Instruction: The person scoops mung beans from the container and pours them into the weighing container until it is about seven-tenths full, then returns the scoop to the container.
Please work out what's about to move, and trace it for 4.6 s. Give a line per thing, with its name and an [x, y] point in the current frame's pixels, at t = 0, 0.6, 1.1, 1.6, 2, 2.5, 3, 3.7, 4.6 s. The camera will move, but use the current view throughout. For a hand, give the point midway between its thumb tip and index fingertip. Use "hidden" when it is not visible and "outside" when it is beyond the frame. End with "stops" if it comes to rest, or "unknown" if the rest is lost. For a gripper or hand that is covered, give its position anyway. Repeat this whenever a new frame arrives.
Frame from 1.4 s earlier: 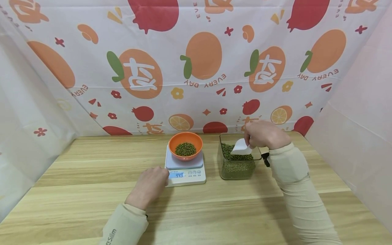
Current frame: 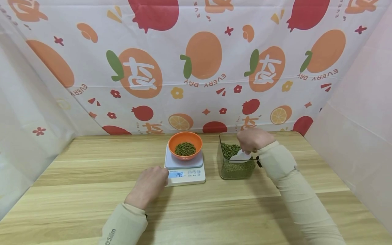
white plastic scoop: [241, 157] [239, 158] [238, 159] [237, 160] [235, 161] [231, 159] stops
right hand: [238, 150] [235, 151] [233, 151] [234, 152] [232, 153] [228, 157] stops

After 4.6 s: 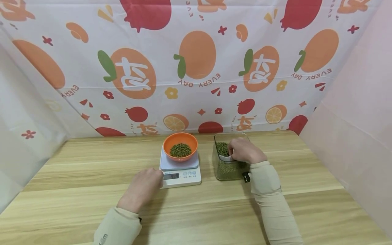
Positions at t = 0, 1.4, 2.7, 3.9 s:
white plastic scoop: [226, 157] [226, 153] [227, 148] [232, 142]
right hand: [223, 157] [223, 154] [227, 151] [236, 149]

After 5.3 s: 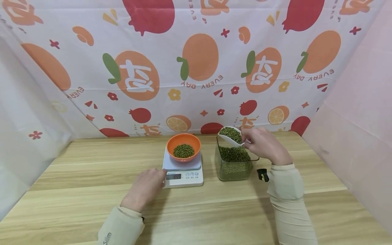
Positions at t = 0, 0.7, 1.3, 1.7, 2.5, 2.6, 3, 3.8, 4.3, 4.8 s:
white plastic scoop: [230, 137] [223, 135] [218, 132] [213, 133] [206, 131] [205, 131] [201, 133] [195, 137] [193, 140] [193, 142]
right hand: [234, 144] [227, 143] [221, 141] [217, 141] [210, 139] [209, 138] [205, 138] [195, 141] [193, 142] [191, 140]

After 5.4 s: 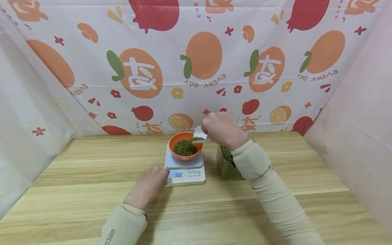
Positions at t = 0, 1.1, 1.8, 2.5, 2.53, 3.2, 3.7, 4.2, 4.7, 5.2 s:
white plastic scoop: [200, 136] [203, 133] [205, 131] [212, 129] [212, 129] [219, 129] [224, 129] [229, 128] [234, 131] [238, 136]
right hand: [200, 132] [202, 131] [203, 133] [212, 132] [212, 132] [220, 133] [226, 132] [230, 131] [235, 132] [239, 137]

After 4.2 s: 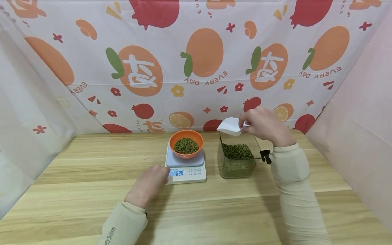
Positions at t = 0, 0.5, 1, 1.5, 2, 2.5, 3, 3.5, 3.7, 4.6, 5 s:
white plastic scoop: [230, 127] [235, 130] [239, 135] [240, 138] [241, 144] [241, 148] [242, 152] [243, 156] [243, 156] [241, 158] [240, 158]
right hand: [231, 130] [236, 131] [240, 136] [240, 139] [240, 144] [240, 146] [240, 147] [240, 151] [240, 150] [234, 152] [234, 152]

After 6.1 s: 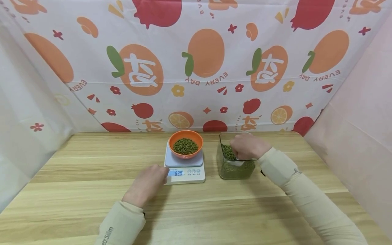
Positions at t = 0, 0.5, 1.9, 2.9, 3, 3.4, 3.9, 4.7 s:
white plastic scoop: [237, 161] [235, 161] [230, 159] [230, 157] [230, 157] [230, 155] [231, 149] [232, 146]

